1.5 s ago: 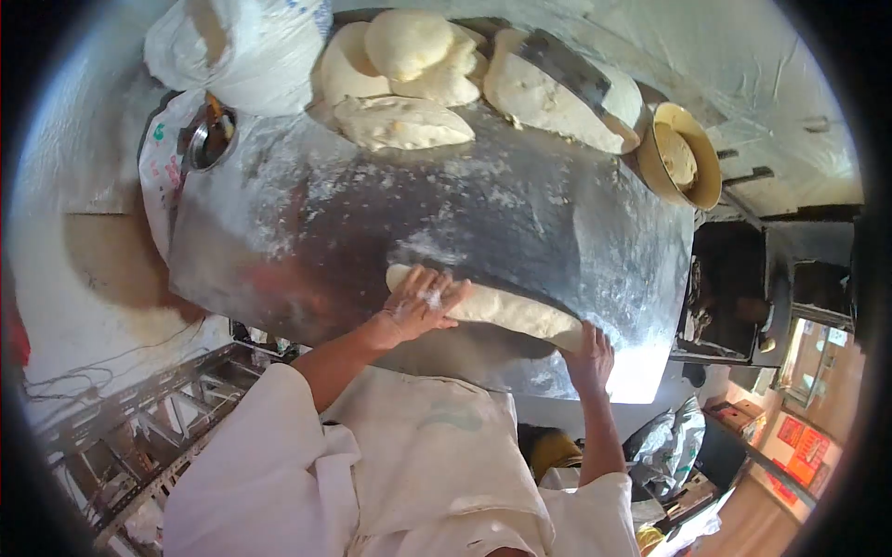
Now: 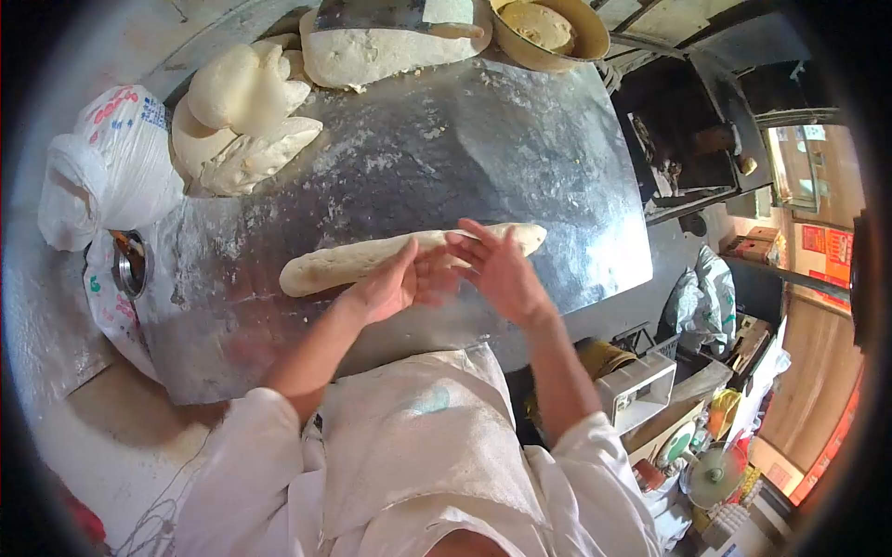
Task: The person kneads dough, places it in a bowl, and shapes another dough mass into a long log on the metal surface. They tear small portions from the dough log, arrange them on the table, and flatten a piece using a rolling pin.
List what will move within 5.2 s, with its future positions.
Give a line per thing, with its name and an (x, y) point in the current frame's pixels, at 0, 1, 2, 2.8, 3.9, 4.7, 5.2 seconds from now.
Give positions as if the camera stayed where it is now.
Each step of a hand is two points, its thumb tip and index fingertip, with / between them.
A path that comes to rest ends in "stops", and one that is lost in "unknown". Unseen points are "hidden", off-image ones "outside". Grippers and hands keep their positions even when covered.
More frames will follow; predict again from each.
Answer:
long dough log: (411, 255) (400, 258) (436, 162) (413, 244) (410, 225) (391, 222) (388, 222)
left hand: (409, 235)/(449, 254) (360, 294)/(347, 254) (427, 160)/(416, 114) (310, 260)/(314, 221) (361, 251)/(367, 199) (452, 223)/(461, 179) (469, 227)/(469, 193)
right hand: (511, 227)/(468, 217) (442, 304)/(463, 262) (452, 130)/(470, 103) (491, 241)/(492, 224) (485, 223)/(487, 186) (478, 202)/(493, 185) (479, 177)/(476, 183)

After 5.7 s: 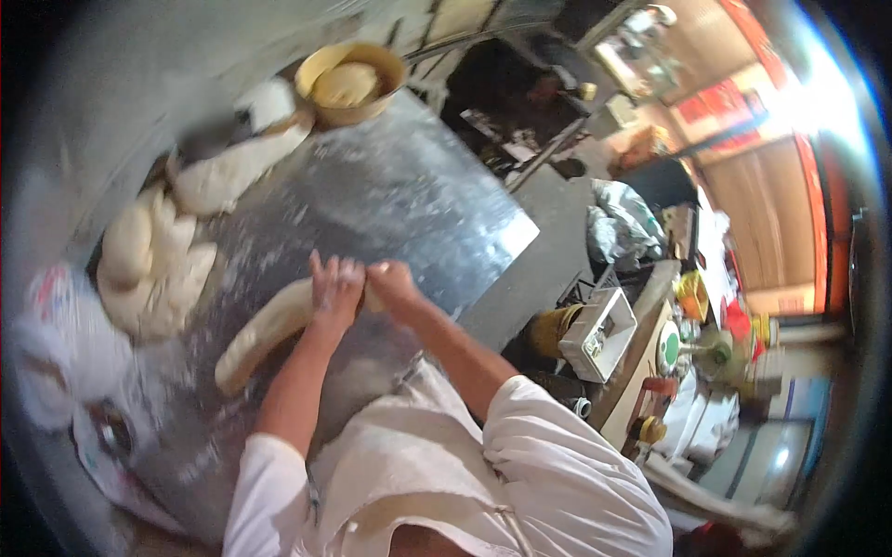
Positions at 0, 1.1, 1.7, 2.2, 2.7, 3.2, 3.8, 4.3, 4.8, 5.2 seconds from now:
long dough log: (290, 309) (276, 319) (263, 325) (263, 320) (268, 331) (257, 323) (260, 341) (248, 338) (236, 334) (250, 350)
small dough portion: (374, 295) (368, 180) stops
small dough portion: hidden (354, 269) (298, 293) (331, 187) stops
small dough portion: hidden hidden hidden hidden (346, 292) (268, 203) (292, 202) stops
small dough portion: hidden hidden hidden hidden hidden hidden (313, 284) (171, 306) (261, 220) (261, 220)
left hand: (350, 283)/(354, 275) (332, 283)/(326, 264) (329, 270)/(319, 256) (312, 284)/(299, 260) (314, 296)/(313, 283) (298, 298)/(270, 268) (295, 312)/(286, 291) (292, 296)/(265, 263) (277, 314)/(257, 287) (280, 319)/(279, 308)
right hand: (368, 270)/(365, 278) (328, 250)/(334, 261) (269, 297)/(262, 279) (303, 259)/(303, 235) (324, 275)/(325, 280) (261, 210)/(246, 187) (286, 279)/(294, 278) (149, 362)/(141, 344) (251, 286)/(252, 263) (285, 300)/(289, 301)

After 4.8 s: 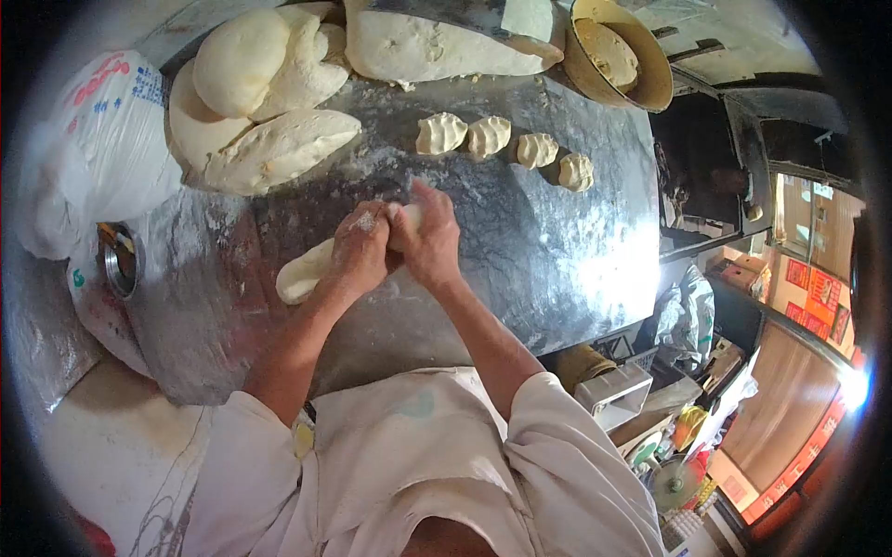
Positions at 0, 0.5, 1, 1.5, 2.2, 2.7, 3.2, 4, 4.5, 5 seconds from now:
long dough log: (339, 253) (340, 267) (322, 255) (344, 261) (337, 255) (355, 266) (346, 246) (369, 264) (357, 251) (395, 248)
small dough portion: hidden (438, 262) (353, 169) (391, 138) stops
small dough portion: hidden hidden hidden (422, 227) (439, 182) (451, 168) stops
small dough portion: hidden hidden hidden hidden hidden (403, 239) (287, 401) (389, 180) stops
small dough portion: hidden hidden hidden hidden hidden hidden hidden (415, 242) (319, 417) (497, 176)
left hand: (399, 251)/(394, 209) (400, 259)/(403, 244) (375, 249)/(369, 208) (398, 253)/(390, 221) (362, 264)/(347, 220) (391, 262)/(390, 227) (380, 264)/(363, 214) (405, 269)/(403, 234) (392, 244)/(387, 220) (400, 259)/(394, 226)
right hand: (395, 214)/(410, 184) (422, 247)/(422, 245) (333, 225)/(329, 182) (401, 214)/(407, 217) (429, 241)/(431, 204) (397, 226)/(402, 226) (266, 432)/(242, 402) (403, 227)/(408, 232) (310, 445)/(289, 428) (423, 234)/(437, 199)

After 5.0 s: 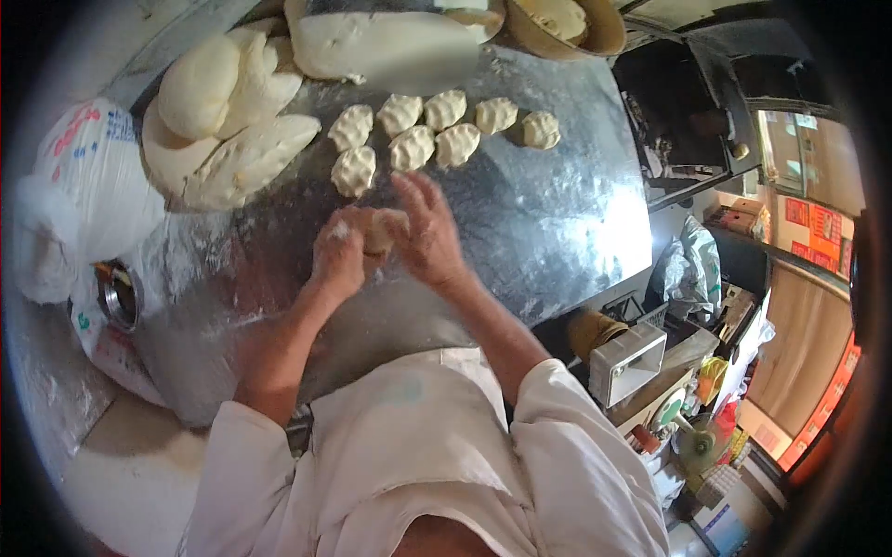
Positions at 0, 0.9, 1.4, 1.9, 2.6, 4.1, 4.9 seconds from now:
long dough log: (369, 233) (343, 243) (350, 246) (407, 263) (321, 265) (316, 99) (316, 99)
small dough portion: hidden (184, 357) (395, 186) (395, 186) (395, 186) (395, 186) hidden
small dough portion: hidden hidden hidden (441, 277) (469, 242) (440, 212) hidden
left hand: (376, 243)/(365, 211) (366, 275)/(360, 236) (358, 271)/(355, 234) (416, 282)/(430, 268) (334, 266)/(326, 259) (266, 343)/(268, 325) (370, 498)/(365, 493)
right hand: (390, 212)/(398, 176) (225, 431)/(212, 381) (360, 249)/(366, 215) (433, 267)/(432, 265) (451, 248)/(448, 224) (385, 323)/(374, 286) (352, 392)/(317, 398)

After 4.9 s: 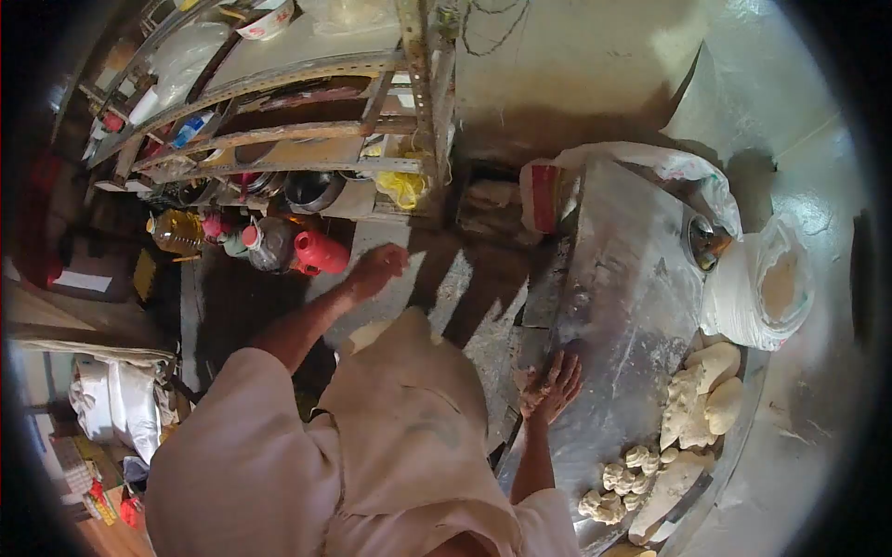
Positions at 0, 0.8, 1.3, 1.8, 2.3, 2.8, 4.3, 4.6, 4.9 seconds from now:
wooden rolling pin: hidden hidden (269, 182) (329, 222) (354, 243) (361, 259) (530, 383) (561, 459) (559, 474)
steel bowl of seasoning: hidden (193, 24) (193, 24) (193, 24) (193, 24) outside (552, 258) (647, 446) (601, 530)
left hand: (400, 265)/(405, 260) (301, 114)/(307, 103) (258, 185)/(262, 168) (249, 35)/(244, 19) (251, 52)/(255, 36) (259, 13)/(263, 6) (472, 248)/(489, 255) (605, 423)/(619, 429) (593, 509)/(599, 517)
right hand: (534, 371)/(562, 350) (407, 371)/(428, 368) (283, 219)/(288, 182) (315, 268)/(333, 264) (332, 288)/(346, 291) (333, 297)/(347, 304) (483, 403)/(506, 407) (541, 471)/(561, 480) (553, 470)/(567, 484)

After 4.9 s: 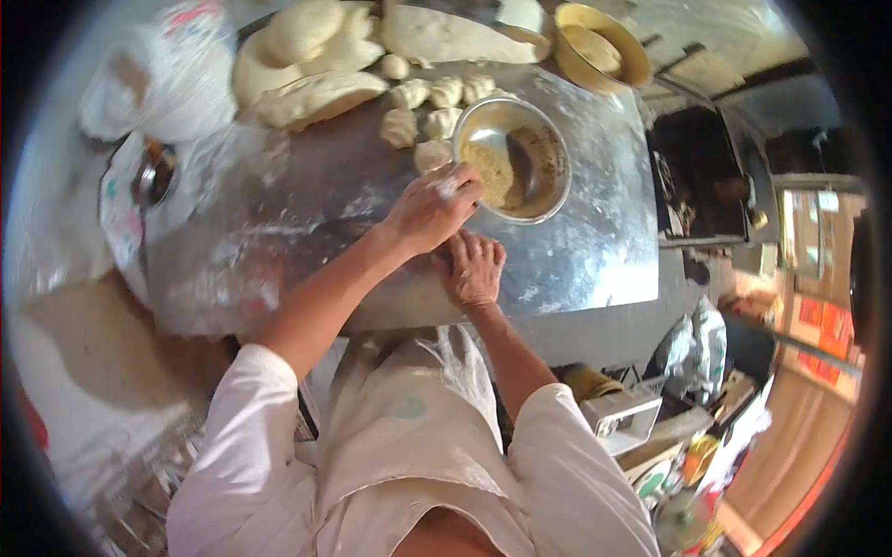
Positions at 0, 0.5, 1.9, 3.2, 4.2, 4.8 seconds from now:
small dough portion: (399, 127) (405, 120) (219, 245) (301, 243) stops
wooden rolling pin: (443, 248) (427, 220) (383, 230) (394, 224) (279, 268) (285, 221)
steel bowl of seasoning: (510, 159) (562, 114) stops
left hand: (467, 206)/(477, 191) (416, 123)/(421, 99) (221, 250)/(206, 222) (302, 218)/(282, 196) (250, 248)/(237, 231) (254, 194)/(236, 177)
right hand: (440, 258)/(455, 231) (450, 241)/(465, 211) (415, 250)/(427, 226) (427, 255)/(432, 228) (313, 277)/(302, 241) (303, 193)/(309, 159)

